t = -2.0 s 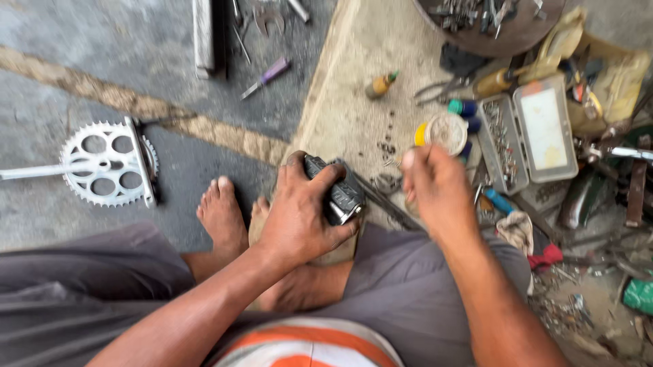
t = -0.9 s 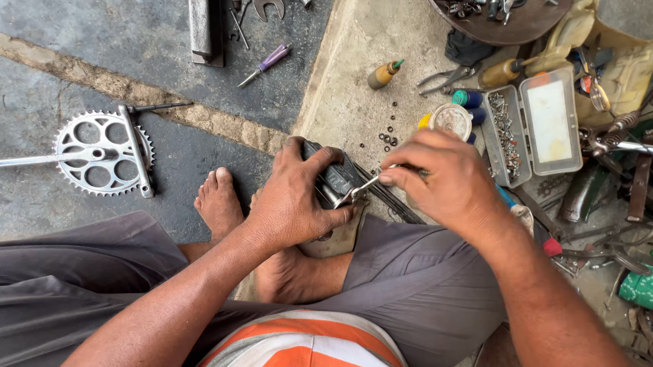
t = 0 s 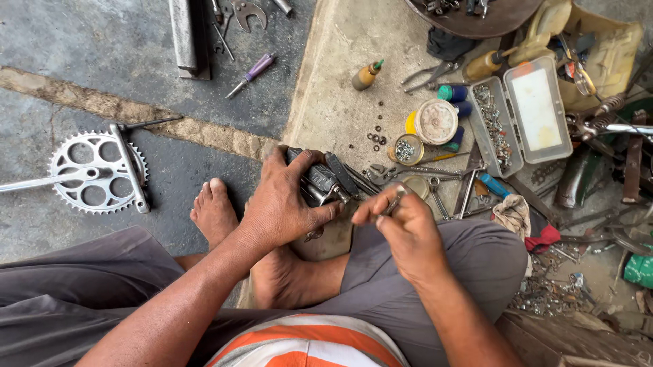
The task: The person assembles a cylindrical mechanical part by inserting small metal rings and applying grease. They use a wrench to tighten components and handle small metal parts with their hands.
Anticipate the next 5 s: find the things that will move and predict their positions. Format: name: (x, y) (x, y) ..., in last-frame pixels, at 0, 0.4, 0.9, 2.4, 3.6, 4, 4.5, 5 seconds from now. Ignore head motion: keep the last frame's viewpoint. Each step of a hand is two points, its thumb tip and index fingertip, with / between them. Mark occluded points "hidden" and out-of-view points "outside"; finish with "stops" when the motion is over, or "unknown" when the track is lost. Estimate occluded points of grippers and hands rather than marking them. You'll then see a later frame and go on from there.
black and chrome bicycle pedal: (316, 178) (305, 197) (310, 192) (307, 188) (308, 174) stops
small steel wrench: (392, 203) (338, 216) (338, 209) (437, 144) (364, 197) (360, 205) (362, 201) (356, 203)
left hand: (334, 212)/(318, 157) (330, 226)/(314, 177) (332, 218)/(314, 174) (328, 214)/(306, 168) (329, 199)/(303, 154) (330, 196)/(304, 152) (332, 194)/(305, 151) (331, 202)/(305, 153)
right hand: (370, 214)/(367, 209) (335, 214)/(342, 204) (340, 209)/(344, 202) (429, 147)/(425, 135) (338, 185)/(341, 174) (341, 187)/(344, 174) stops

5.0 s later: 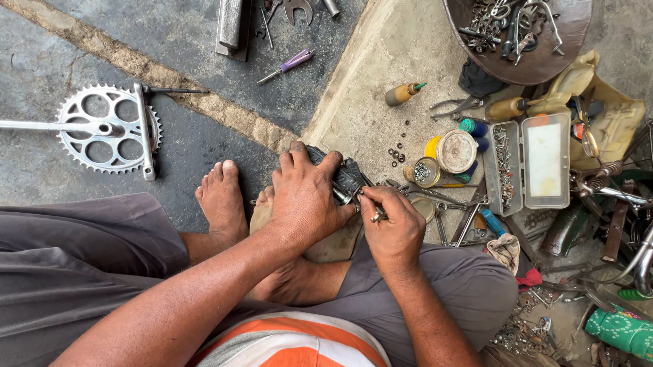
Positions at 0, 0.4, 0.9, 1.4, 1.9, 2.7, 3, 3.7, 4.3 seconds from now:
black and chrome bicycle pedal: (339, 177) (339, 178) (344, 178) (345, 179) (343, 183) (340, 188) (344, 199) (342, 194) (346, 200)
small steel wrench: (377, 215) (372, 218) (372, 205) (386, 205) (376, 201) (389, 197) (375, 213) (372, 205) (409, 217)
left hand: (353, 209)/(336, 157) (352, 209)/(337, 157) (357, 212)/(342, 159) (356, 213)/(345, 160) (354, 214)/(343, 161) (354, 220)/(342, 168) (350, 236)/(348, 183) (353, 229)/(347, 175) (356, 238)/(358, 190)
right hand: (364, 198)/(370, 190) (360, 197)/(367, 191) (366, 198)/(372, 197) (376, 192)/(376, 195) (367, 193)/(369, 199) (400, 199)/(393, 190) (388, 211)/(383, 213) (375, 204)/(378, 199) (410, 222)/(398, 214)

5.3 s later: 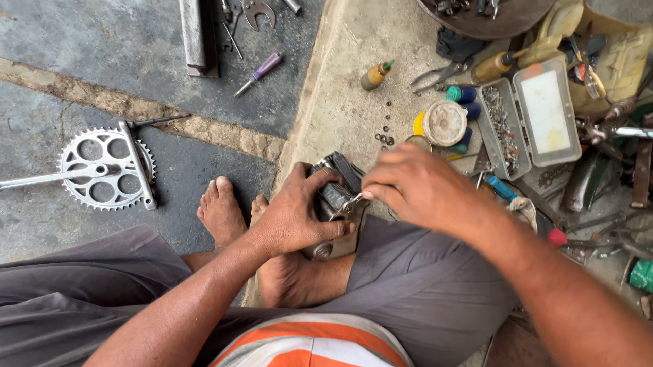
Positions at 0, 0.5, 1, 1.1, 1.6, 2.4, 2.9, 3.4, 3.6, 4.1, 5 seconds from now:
black and chrome bicycle pedal: (331, 199) (313, 174) (328, 193) (331, 197) (330, 197) (293, 160) (351, 125) (345, 129) stops
small steel wrench: (355, 200) (334, 209) (366, 203) (365, 207) (358, 202) (350, 215) hidden hidden hidden hidden hidden
small round jar of nuts: (417, 144) (417, 144) (417, 144) (417, 144) (417, 144) (417, 144) (417, 144) (417, 152) (415, 153) (408, 162) (455, 156)
small translucent jar lid: (422, 191) (422, 191) (422, 191) (422, 191) (422, 191) (422, 191) (422, 191) (422, 191) (422, 191) (436, 159) (477, 151)
left hand: (345, 232)/(336, 177) (333, 208)/(317, 155) (339, 228)/(338, 176) (337, 232)/(342, 180) (342, 230)/(340, 175) (324, 181)/(295, 138) (364, 155)/(352, 108) (416, 175)/(415, 123) (413, 173)/(411, 132) (408, 183)/(406, 147) (459, 184)/(466, 123)
right hand: (365, 193)/(369, 190) (335, 242)/(342, 210) (382, 207)/(376, 197) (388, 207)/(376, 196) (367, 202)/(379, 199) (355, 225)/(355, 237) (448, 146)/(455, 139) (422, 180)/(425, 180) (426, 185)/(430, 179) (424, 187)/(439, 172) (468, 164)/(473, 137)

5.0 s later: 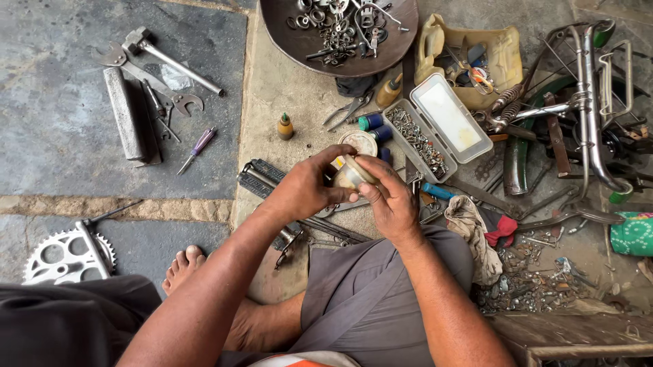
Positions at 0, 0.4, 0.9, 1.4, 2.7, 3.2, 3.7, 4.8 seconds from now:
small round jar of nuts: (350, 177) (358, 174) (367, 181) (357, 174) (474, 172) stops
small translucent jar lid: (358, 169) (367, 164) (371, 163) (368, 164) (478, 170) stops
white grease tub lid: (358, 144) (358, 144) (358, 144) (358, 144) (358, 144) (347, 166) (348, 168) (360, 160)
yellow grease tub: (339, 161) (339, 161) (339, 161) (339, 161) (339, 161) (330, 171) (341, 176) (348, 166)
left hand: (358, 201)/(352, 148) (373, 194)/(357, 148) (368, 164)/(368, 159) (360, 183)/(363, 147) (302, 163)/(297, 157) (331, 193)/(318, 156) (358, 187)/(330, 143) (344, 195)/(323, 157)
right hand: (361, 182)/(360, 158) (377, 174)/(372, 156) (381, 170)/(375, 154) (352, 190)/(370, 148) (371, 169)/(384, 127) (356, 156)/(363, 131) (352, 152)/(362, 148) (378, 163)/(383, 154)

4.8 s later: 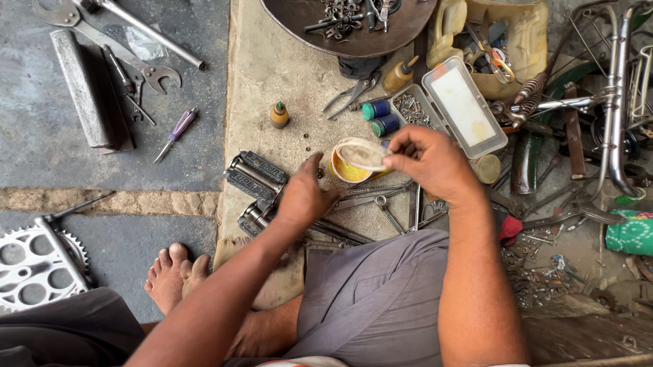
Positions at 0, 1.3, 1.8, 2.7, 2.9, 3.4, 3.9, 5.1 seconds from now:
black and chrome bicycle pedal: (255, 176) (202, 283) (219, 259) (235, 266) (243, 267) (239, 271) (258, 276) (248, 264)
white grease tub lid: (364, 156) (335, 91) stops
left hand: (344, 193)/(322, 149) (132, 254)/(232, 244) (178, 232)/(234, 229) (165, 267)/(250, 247) (234, 294)/(258, 255) (248, 288)/(248, 269) (272, 313)/(262, 243) (256, 296)/(245, 224)
right hand: (385, 161)/(392, 151) (385, 162)/(383, 147) (376, 156)/(379, 157) (481, 137)/(504, 129) (482, 114)/(500, 112) (491, 125)/(461, 128) (454, 229)/(469, 222) (369, 180)/(368, 161)

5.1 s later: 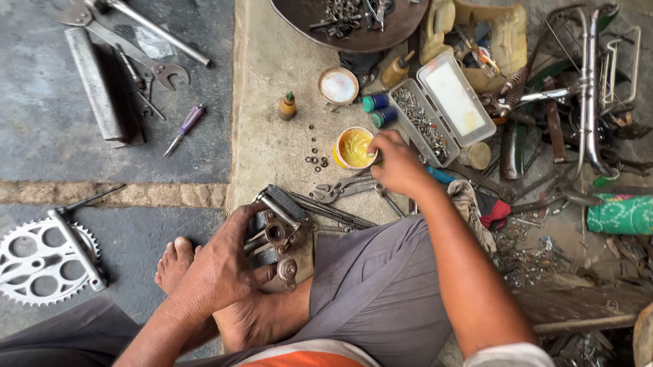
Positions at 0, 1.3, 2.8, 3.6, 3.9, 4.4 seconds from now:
black and chrome bicycle pedal: (267, 240) (280, 246) (272, 231) (276, 246) (285, 253) (288, 249)
left hand: (275, 270)/(263, 204) (274, 280)/(290, 203) (280, 246)/(263, 209) (280, 239)/(283, 214) (297, 272)/(300, 214) (286, 283)/(293, 213)
right hand: (373, 166)/(371, 149) (327, 250)/(304, 253) (382, 160)/(374, 143) (376, 167)/(370, 154) (387, 162)/(377, 143) (338, 279)/(300, 243)

